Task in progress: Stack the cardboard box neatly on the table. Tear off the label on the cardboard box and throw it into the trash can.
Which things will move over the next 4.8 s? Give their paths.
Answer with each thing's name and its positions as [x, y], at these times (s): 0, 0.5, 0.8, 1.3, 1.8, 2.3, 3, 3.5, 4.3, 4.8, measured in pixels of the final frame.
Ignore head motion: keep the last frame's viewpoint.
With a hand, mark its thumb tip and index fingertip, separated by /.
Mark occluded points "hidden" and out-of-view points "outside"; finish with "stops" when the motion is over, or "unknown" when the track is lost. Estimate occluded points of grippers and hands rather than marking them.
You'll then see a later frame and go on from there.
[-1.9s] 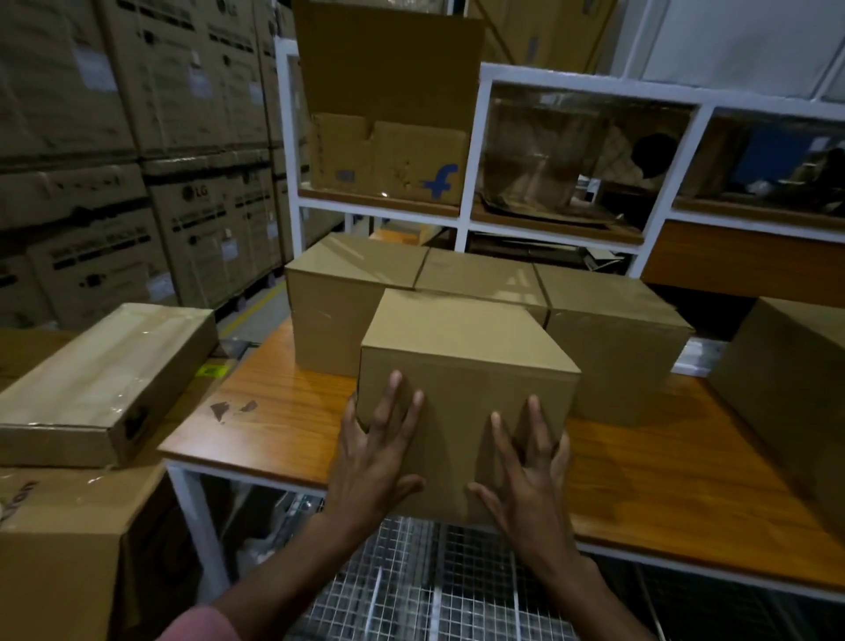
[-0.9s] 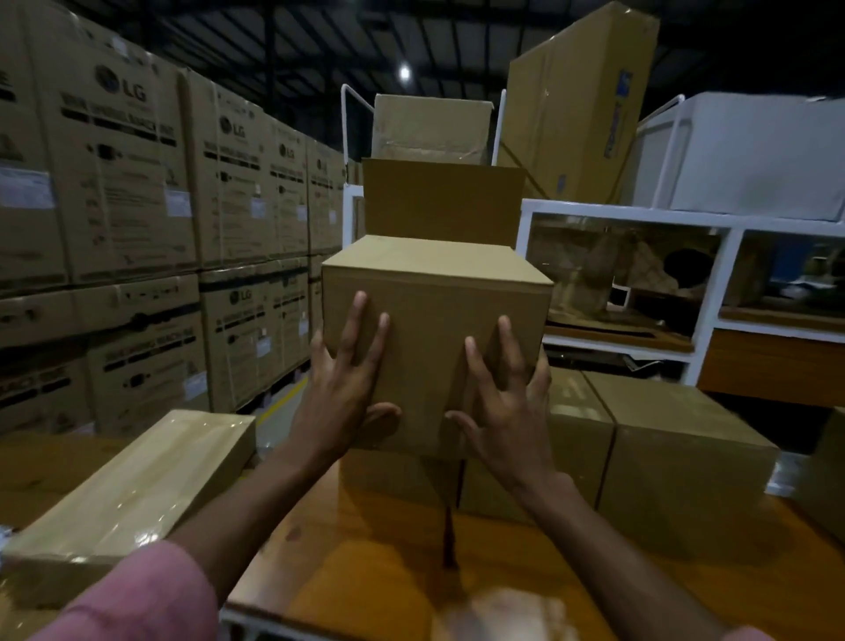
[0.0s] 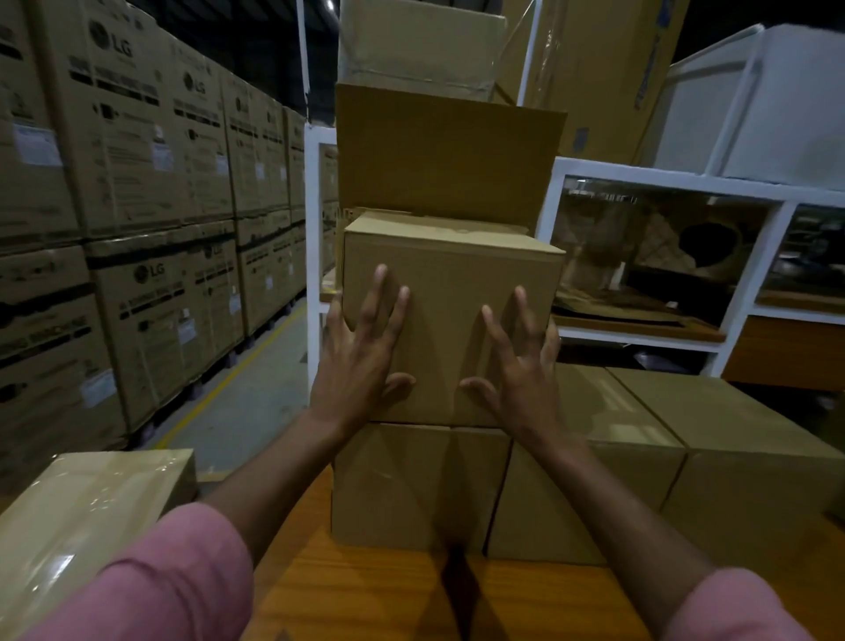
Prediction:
plain brown cardboard box: [446, 321] [446, 323] [444, 324] [443, 323] [437, 320] [421, 319] stops
left hand: [412, 385]/[400, 290] [404, 384]/[395, 306] [398, 385]/[392, 306] [392, 387]/[388, 306] [392, 385]/[387, 307] [510, 458]/[501, 387] [827, 587]/[813, 505] outside outside outside
right hand: [466, 381]/[489, 305] [519, 362]/[525, 322] [513, 372]/[514, 326] [509, 383]/[509, 331] [510, 380]/[506, 329] [531, 446]/[544, 393] outside outside outside outside

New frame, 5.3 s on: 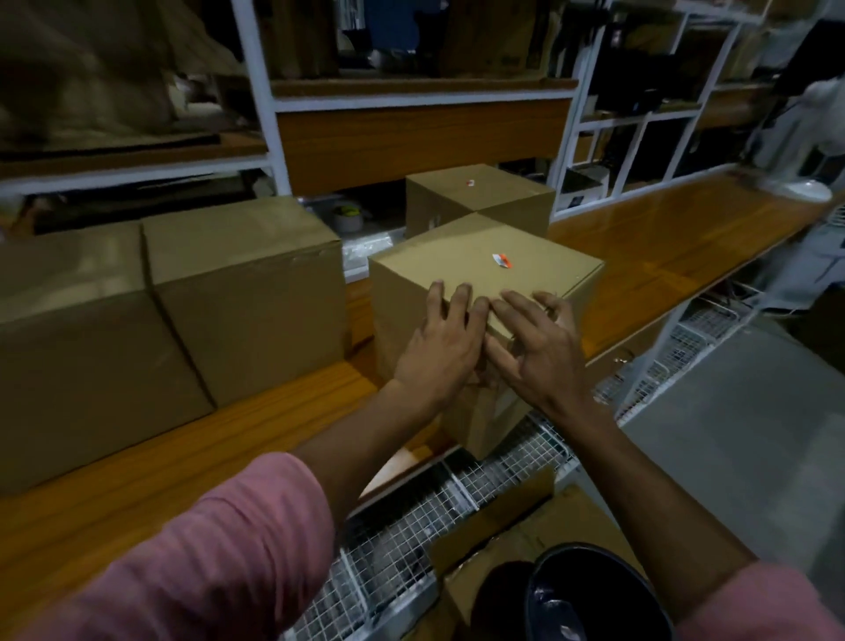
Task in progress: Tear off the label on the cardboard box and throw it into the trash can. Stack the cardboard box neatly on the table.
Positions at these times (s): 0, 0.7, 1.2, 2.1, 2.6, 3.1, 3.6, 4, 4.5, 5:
brown cardboard box with tape marks: [482, 324] [187, 473] [74, 524] [48, 517] stops
small orange and white label: [502, 260] [125, 413] outside outside outside [174, 382] [490, 551] [615, 618] outside hidden
left hand: [486, 367]/[479, 295] [127, 628]/[55, 497] outside outside outside [91, 430]/[89, 399] [568, 579]/[556, 537] outside/[587, 601] outside/[565, 610] [518, 525]/[486, 483]
right hand: [486, 334]/[497, 306] [25, 611]/[91, 510] outside/[2, 498] outside outside/[11, 423] [195, 373]/[193, 389] [574, 571]/[564, 574] [616, 630]/outside outside [505, 512]/[501, 500]

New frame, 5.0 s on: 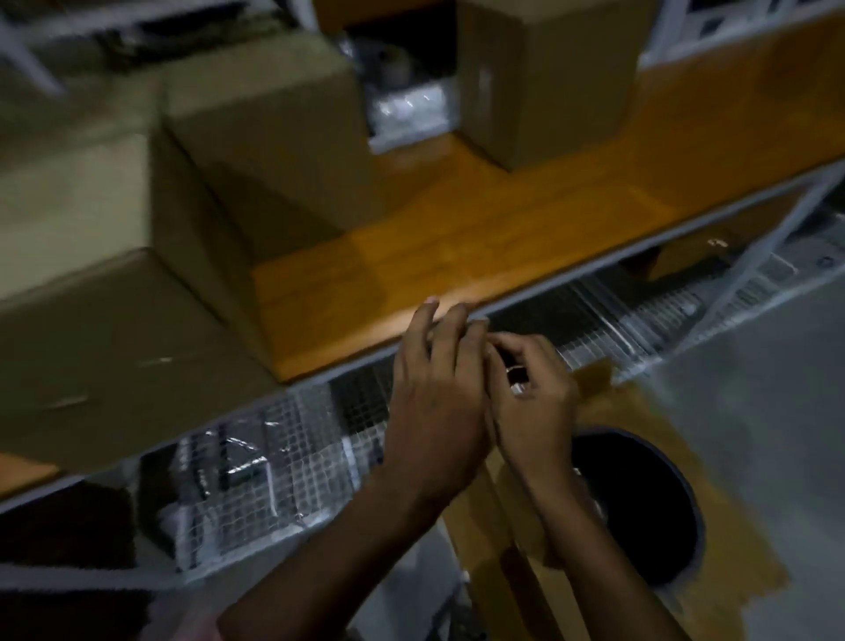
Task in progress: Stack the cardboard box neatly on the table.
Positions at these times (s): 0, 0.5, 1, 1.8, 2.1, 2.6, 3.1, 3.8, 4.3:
left hand: [488, 356]/[474, 324] outside outside outside outside outside outside outside outside
right hand: [489, 353]/[487, 341] outside outside outside/[19, 271] outside/[11, 264] outside outside outside/[28, 263] outside/[10, 263]

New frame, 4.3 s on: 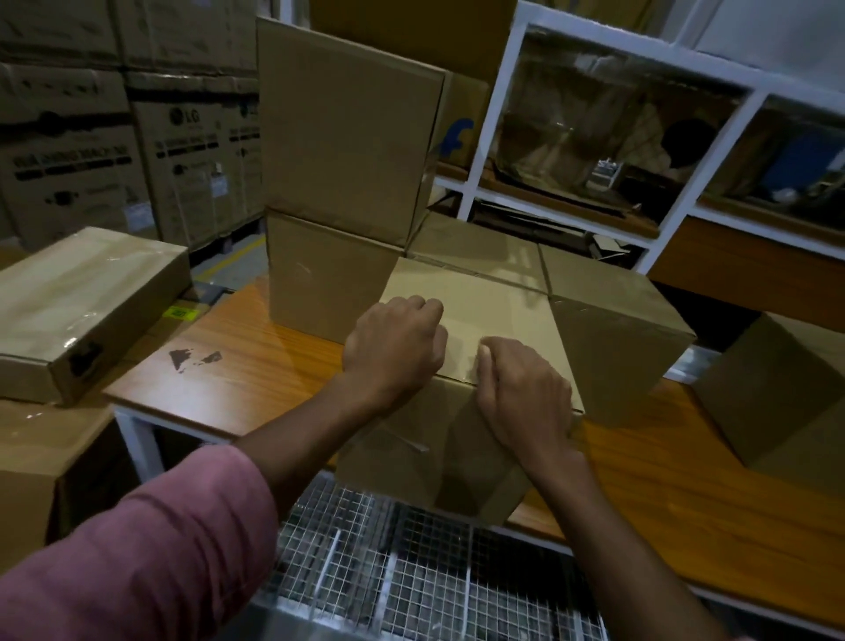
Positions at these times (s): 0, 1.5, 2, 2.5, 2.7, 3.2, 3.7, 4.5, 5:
brown cardboard box with tape marks: [457, 391] [538, 309] [552, 267] [562, 256] [578, 254] [567, 213] [514, 188] [507, 184] [506, 171]
left hand: [436, 323]/[427, 326] [486, 388]/[485, 281] [510, 317]/[502, 202] [514, 309]/[504, 195] [521, 311]/[517, 189] [504, 256]/[522, 168] [460, 244]/[465, 170] [437, 244]/[439, 186] [453, 68]/[437, 46]
right hand: [487, 350]/[485, 358] [533, 394]/[603, 317] [551, 320]/[607, 253] [553, 319]/[619, 245] [572, 310]/[642, 241] [559, 274]/[613, 205] [519, 244]/[553, 180] [511, 226]/[546, 184] [495, 56]/[498, 80]

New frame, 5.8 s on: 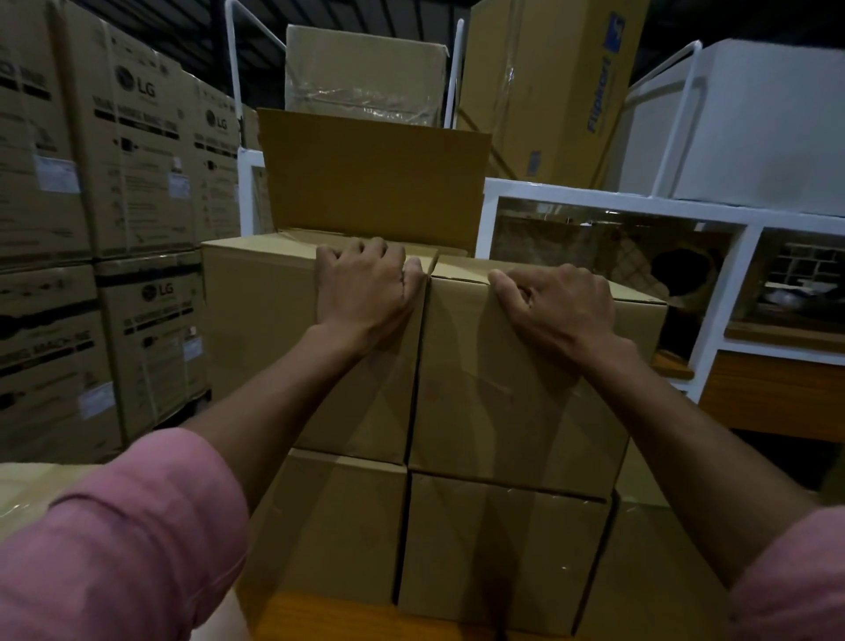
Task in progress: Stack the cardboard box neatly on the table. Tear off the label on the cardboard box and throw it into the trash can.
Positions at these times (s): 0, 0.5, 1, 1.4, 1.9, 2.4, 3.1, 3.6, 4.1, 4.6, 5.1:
left hand: [409, 258]/[389, 276] [425, 258]/[401, 276] [418, 262]/[400, 278] [468, 281]/[449, 260] [713, 576]/[698, 514] outside outside outside outside outside outside
right hand: [501, 264]/[497, 268] [511, 261]/[506, 262] [504, 273]/[509, 282] [524, 263]/[521, 263] [724, 515]/[702, 501] outside outside outside outside outside outside

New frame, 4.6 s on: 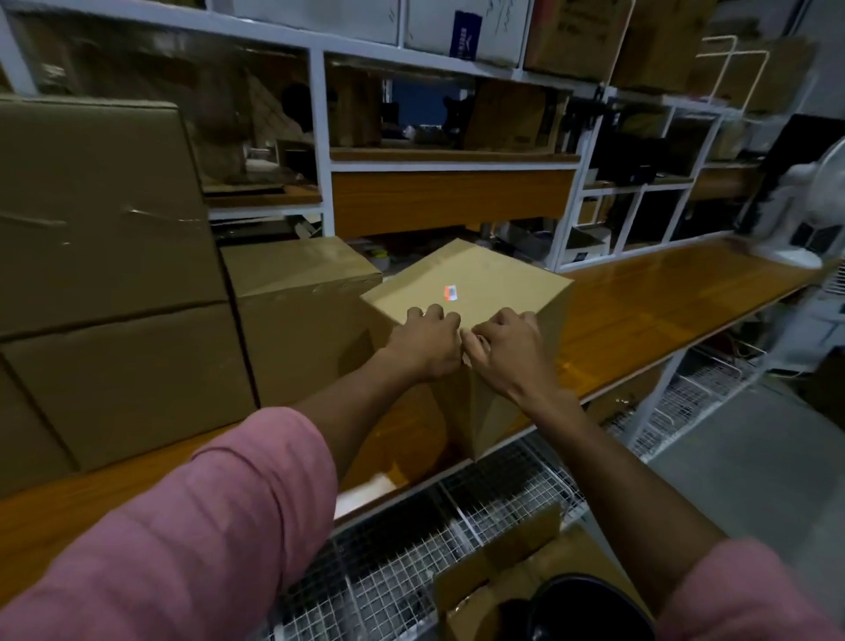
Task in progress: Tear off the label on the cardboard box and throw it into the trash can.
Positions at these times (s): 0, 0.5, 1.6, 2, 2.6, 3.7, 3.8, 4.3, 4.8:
brown cardboard box: [469, 344] [477, 344] [437, 399] [300, 460] [126, 495] [124, 477] stops
small orange and white label: [450, 292] [463, 290] [317, 350] [245, 380] [45, 414] [54, 405] [52, 404] [47, 412] [37, 407]
left hand: [460, 345]/[452, 324] [490, 342]/[474, 318] [439, 355]/[411, 331] [249, 404]/[222, 384] outside outside outside outside outside
right hand: [469, 329]/[476, 345] [486, 311]/[484, 325] [448, 334]/[451, 321] [280, 387]/[302, 368] [58, 406]/[77, 372] [82, 390]/[86, 392] [81, 389]/[85, 393] [45, 392]/[57, 403] [47, 380]/[47, 395]

